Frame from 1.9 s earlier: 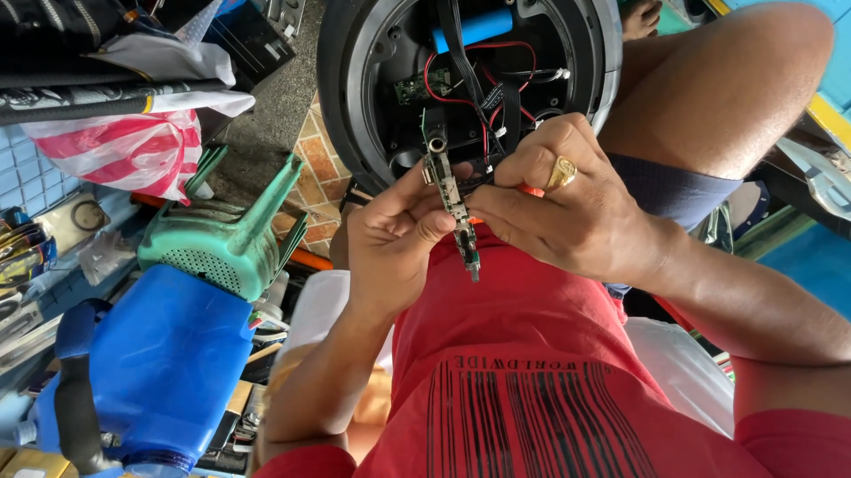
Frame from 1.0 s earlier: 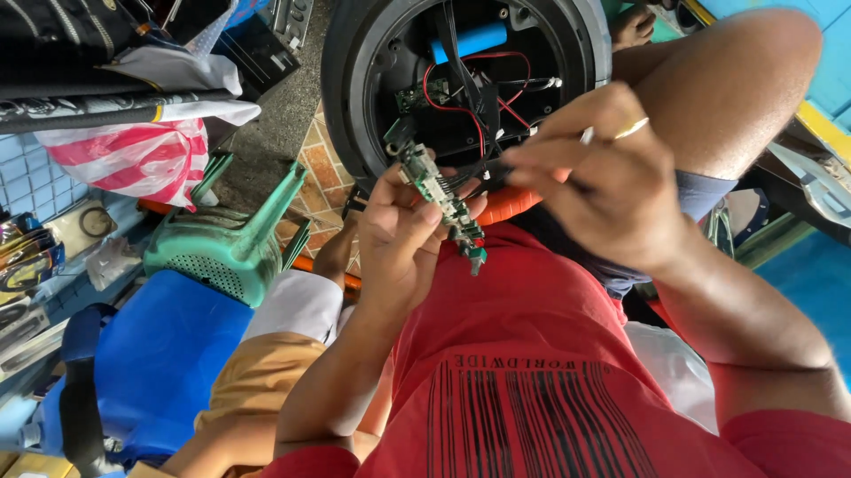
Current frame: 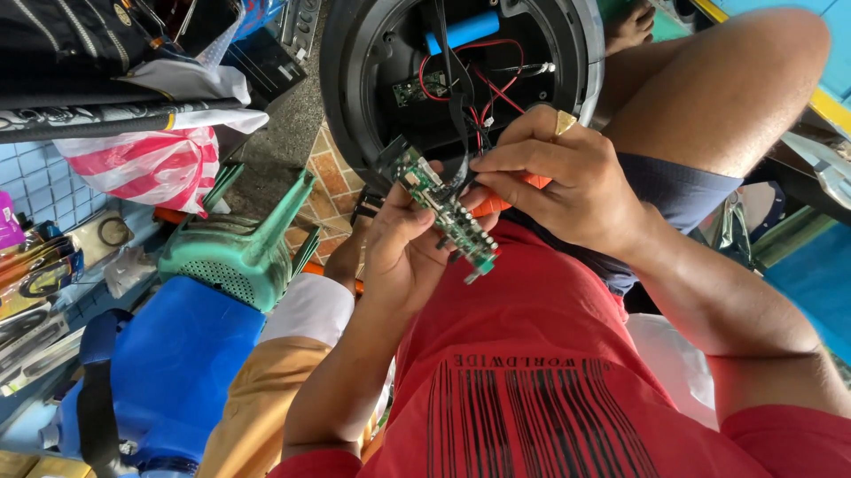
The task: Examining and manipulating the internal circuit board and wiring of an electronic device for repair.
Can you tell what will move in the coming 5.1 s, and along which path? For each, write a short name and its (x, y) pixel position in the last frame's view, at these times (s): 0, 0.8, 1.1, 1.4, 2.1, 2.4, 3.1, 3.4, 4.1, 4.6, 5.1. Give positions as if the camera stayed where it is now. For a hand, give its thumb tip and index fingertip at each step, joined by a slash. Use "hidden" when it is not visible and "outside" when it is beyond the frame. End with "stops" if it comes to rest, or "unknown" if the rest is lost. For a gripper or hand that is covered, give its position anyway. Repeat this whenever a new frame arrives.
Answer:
green circuit board: (440, 208) (432, 211) (445, 209) (449, 211) (383, 199) (350, 196) (369, 203) (360, 194) (349, 177) (344, 176) (326, 171)
black wire with white connector: (472, 167) hidden hidden hidden (568, 67) (546, 84) (531, 74) (532, 69) (535, 59) (516, 74) (496, 89)
left hand: (431, 211)/(437, 172) (438, 224)/(421, 192) (442, 221)/(435, 175) (453, 230)/(443, 186) (374, 208)/(366, 160) (344, 206)/(334, 168) (363, 210)/(354, 173) (343, 202)/(339, 157) (333, 180)/(335, 136) (331, 179)/(336, 136) (312, 173)/(315, 136)
right hand: (486, 176)/(480, 161) (494, 152)/(452, 167) (491, 162)/(475, 164) (515, 165)/(488, 178) (587, 76)/(589, 62) (556, 92)/(561, 89) (542, 89)/(549, 79) (585, 40)/(589, 29) (543, 40)/(548, 37) (531, 73)/(511, 73) (520, 88)/(513, 86)

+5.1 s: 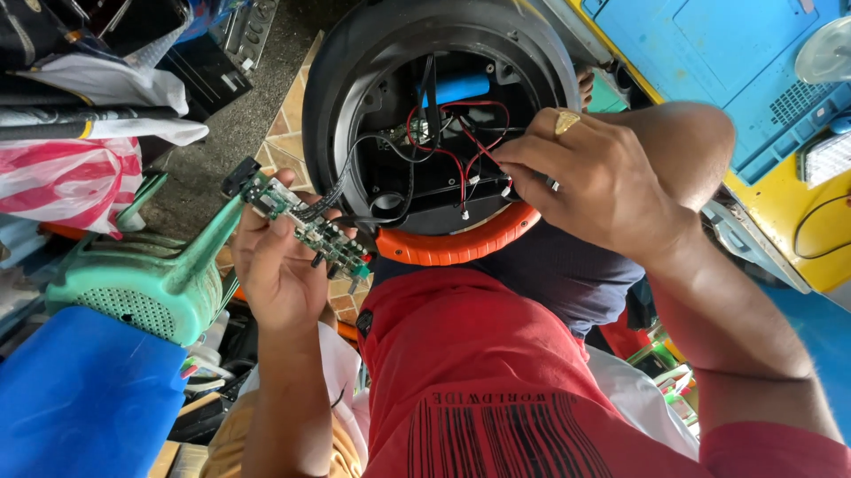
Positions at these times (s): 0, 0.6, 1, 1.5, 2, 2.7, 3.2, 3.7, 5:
green circuit board: (300, 219) (337, 236) (352, 235) (362, 233) (370, 231) (414, 248) (433, 255) (389, 241) (333, 182)
black wire with white connector: (487, 157) (463, 199) (470, 211) (476, 206) (472, 200) (475, 203) (485, 205) (526, 196) (548, 184)
left hand: (287, 223)/(289, 180) (323, 237)/(325, 193) (338, 234)/(340, 193) (350, 232)/(348, 191) (359, 228)/(362, 187) (415, 232)/(425, 189) (431, 237)/(441, 197) (370, 229)/(376, 190) (326, 199)/(301, 163)
right hand: (509, 159)/(504, 156) (475, 204)/(472, 202) (481, 224)/(473, 218) (488, 219)/(480, 217) (484, 209)/(476, 209) (485, 204)/(479, 209) (496, 208)/(489, 215) (532, 218)/(528, 222) (566, 197)/(559, 191)

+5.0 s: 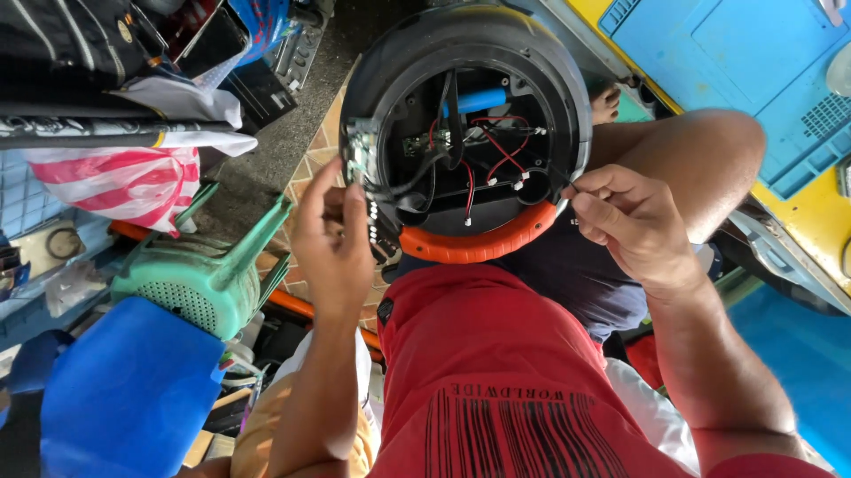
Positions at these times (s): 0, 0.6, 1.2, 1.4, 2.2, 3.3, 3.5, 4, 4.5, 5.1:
green circuit board: (363, 179) (384, 182) (409, 185) stops
red wires with white connectors: (500, 149) (500, 149) (519, 164) (517, 157) hidden (453, 155) (452, 153) (455, 148) (452, 152) (455, 158)
black wire with white connector: (561, 186) (559, 179) (560, 183) (563, 185) (565, 202) (542, 243) (544, 237) (525, 247) (548, 218) (561, 200)
left hand: (357, 195)/(337, 163) (460, 142)/(482, 140) (475, 115)/(480, 142) (487, 114)/(481, 150) (501, 170)/(492, 187) (487, 214)/(496, 204) (485, 211)/(495, 203) (489, 203)/(493, 209) (494, 194)/(502, 197) (490, 196)/(506, 190)
right hand: (578, 198)/(572, 193) (578, 201)/(569, 192) (579, 203)/(567, 199) (581, 208)/(570, 199) (581, 215)/(574, 214) (551, 261)/(553, 263) (555, 254)/(559, 253) (532, 271)/(534, 264) (559, 233)/(561, 233) (568, 201)/(572, 204)

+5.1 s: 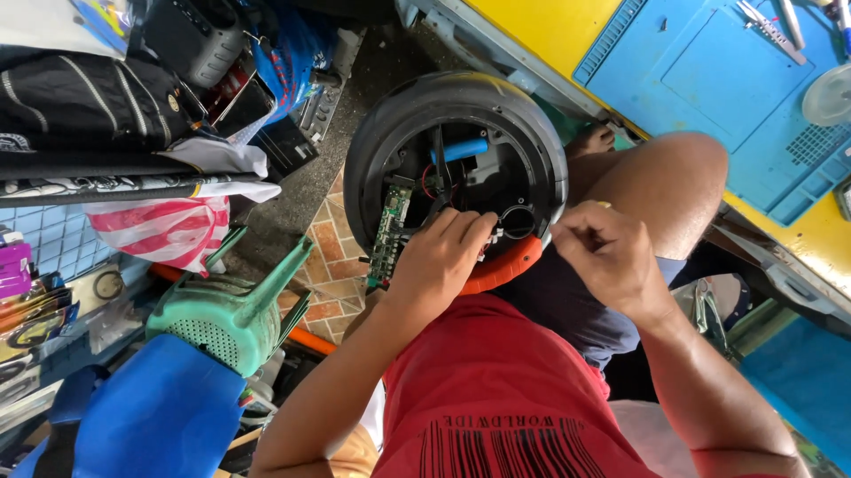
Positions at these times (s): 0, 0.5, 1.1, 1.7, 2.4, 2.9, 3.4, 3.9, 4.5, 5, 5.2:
red wires with white connectors: (445, 199) (452, 186) (454, 184) hidden hidden hidden hidden (513, 223) (453, 206) (443, 216) (445, 218)
black wire with white connector: (543, 234) hidden hidden hidden hidden hidden hidden hidden hidden (514, 211) (534, 208)
left hand: (475, 233)/(490, 226) (458, 231)/(486, 220) (474, 219)/(481, 231) (484, 210)/(479, 231) (483, 207)/(488, 224) (481, 197)/(485, 205) (487, 180)/(485, 180) (500, 190)/(496, 200) (474, 238)/(479, 234) (449, 259)/(466, 239) (452, 265)/(469, 244)
right hand: (550, 235)/(554, 238) (527, 289)/(527, 288) (508, 295)/(511, 299) (497, 289)/(496, 281) (484, 304)/(488, 305) (464, 314)/(468, 311) (495, 300)/(497, 298) (505, 293)/(502, 282) (576, 223)/(578, 213) (582, 202)/(564, 211) (566, 194)/(549, 200)

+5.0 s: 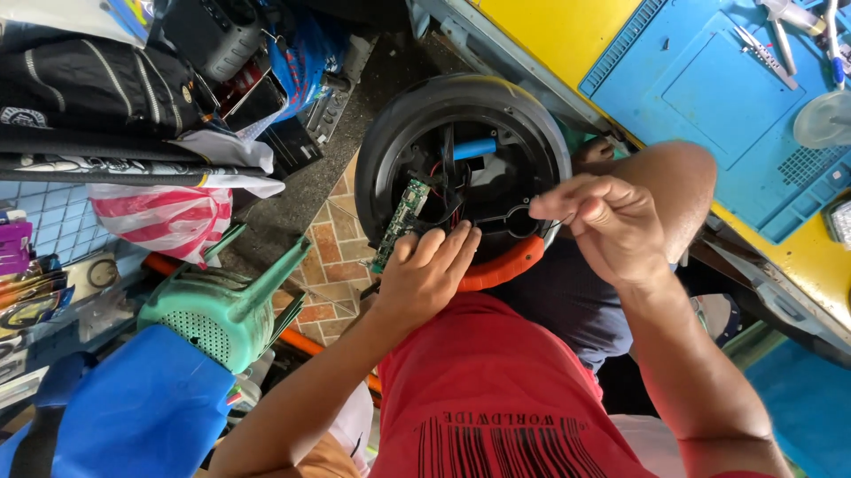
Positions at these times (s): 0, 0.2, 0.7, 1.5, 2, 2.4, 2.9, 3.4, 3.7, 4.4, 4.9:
red wires with white connectors: (455, 210) (456, 212) (456, 213) (456, 211) (462, 206) (462, 207) (462, 221) (463, 227) (469, 218) (512, 209) (521, 177)
black wire with white connector: (524, 207) (543, 206) (505, 213) (503, 227) (500, 227) hidden hidden hidden hidden (526, 233) (541, 230)
left hand: (458, 251)/(476, 233) (461, 258)/(477, 239) (467, 255)/(479, 246) (460, 251)/(482, 241) (468, 245)/(480, 244) (460, 252)/(466, 254) (496, 180)/(469, 190) (477, 182)/(464, 195) (489, 177)/(474, 188) (483, 174)/(468, 184) (491, 173)/(483, 175)
right hand: (590, 201)/(572, 210) (574, 193)/(557, 200) (510, 206)/(507, 195) (498, 231)/(496, 228) (490, 234)/(489, 225) (474, 243)/(460, 225) (478, 243)/(463, 238) (481, 245)/(466, 239) (485, 241)/(475, 222) (527, 250)/(531, 237) (544, 243)/(551, 232)

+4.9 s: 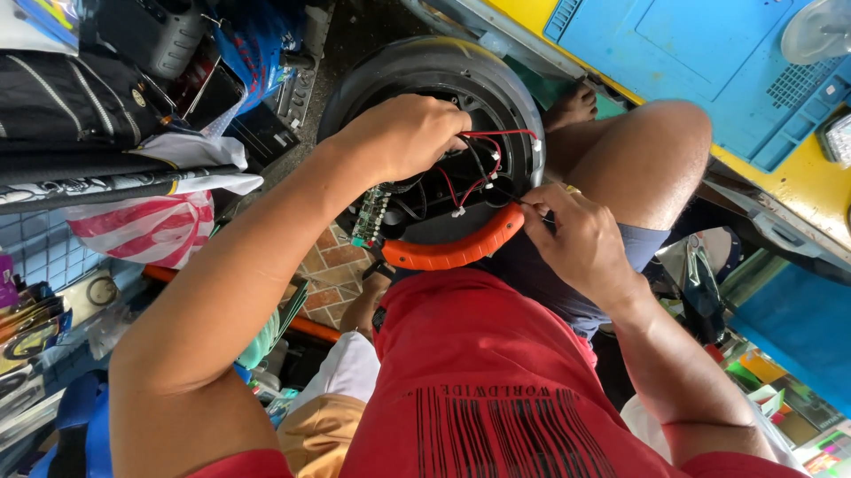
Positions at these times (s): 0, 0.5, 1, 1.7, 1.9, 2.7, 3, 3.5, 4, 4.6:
green circuit board: (371, 214) (371, 214) (371, 214) (371, 214) (371, 214) (371, 214) (371, 214) hidden hidden (368, 189)
red wires with white connectors: (488, 143) (486, 147) (491, 143) (503, 109) (493, 110) (489, 122) (471, 110) (495, 78) (495, 63) (490, 95)
black wire with white connector: (512, 198) (509, 190) (523, 185) (545, 177) stops
left hand: (456, 144)/(449, 147) (460, 147)/(456, 149) (461, 146)/(451, 151) (460, 132)/(443, 147) (471, 133)/(439, 141) (469, 140)/(445, 142) (470, 128)/(453, 118) (493, 98)/(463, 108) (500, 101)/(465, 96) (369, 210)/(364, 210)
right hand: (519, 210)/(525, 198) (509, 196)/(519, 182) (500, 175)/(505, 175) (571, 103)/(579, 95) (574, 128)/(590, 123) (469, 204)/(492, 208) (489, 158)/(511, 131) (536, 48)/(526, 51) (489, 71)/(490, 43) (498, 74)/(520, 25)

